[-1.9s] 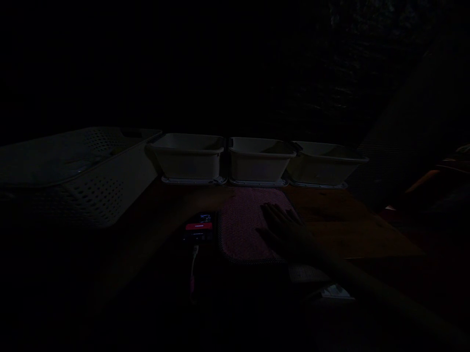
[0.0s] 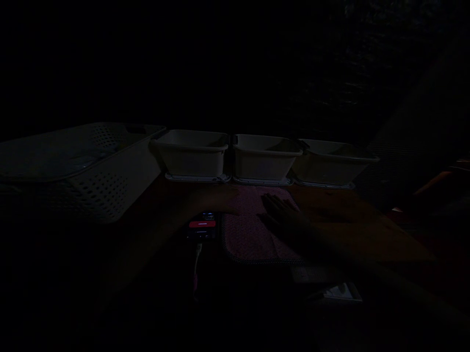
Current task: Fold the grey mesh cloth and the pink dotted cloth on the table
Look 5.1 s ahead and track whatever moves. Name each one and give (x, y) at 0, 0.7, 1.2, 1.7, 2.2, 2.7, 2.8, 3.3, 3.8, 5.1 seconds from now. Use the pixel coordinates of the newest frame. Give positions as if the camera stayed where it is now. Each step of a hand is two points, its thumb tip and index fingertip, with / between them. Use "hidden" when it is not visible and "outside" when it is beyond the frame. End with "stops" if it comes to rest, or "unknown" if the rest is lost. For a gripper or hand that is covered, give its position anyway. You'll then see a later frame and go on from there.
left hand: (239, 212)/(241, 194) (235, 212)/(242, 191) (229, 220)/(238, 194) (231, 220)/(236, 196) (230, 220)/(240, 194) (228, 220)/(238, 195) (227, 222)/(237, 197) (234, 195)/(240, 193) (229, 193)/(232, 195) (228, 192)/(235, 192)
right hand: (267, 221)/(260, 212) (258, 218)/(251, 201) (233, 217)/(231, 193) (235, 216)/(229, 192) (236, 211)/(233, 197) (239, 206)/(235, 193) (238, 210)/(231, 197) (239, 211)/(227, 203) (236, 215)/(231, 198) (232, 226)/(224, 204)

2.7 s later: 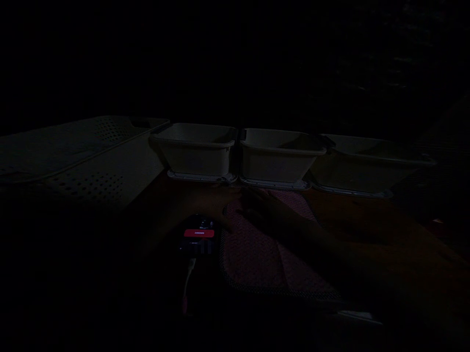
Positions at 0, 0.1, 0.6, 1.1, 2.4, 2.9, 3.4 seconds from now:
left hand: (230, 227)/(244, 198) (230, 228)/(243, 200) (239, 198)/(246, 196) (234, 195)/(238, 197) (233, 194)/(241, 194) (230, 194)/(238, 194) (235, 193)/(245, 192)
right hand: (244, 212)/(240, 196) (243, 217)/(236, 201) (243, 219)/(231, 208) (240, 222)/(236, 201) (234, 236)/(227, 208) (237, 219)/(232, 199) (240, 214)/(237, 194)

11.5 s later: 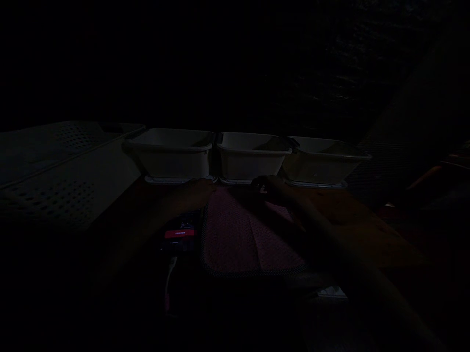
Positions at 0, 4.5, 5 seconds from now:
right hand: (257, 194)/(251, 190) (273, 209)/(269, 207) (251, 205)/(244, 198)

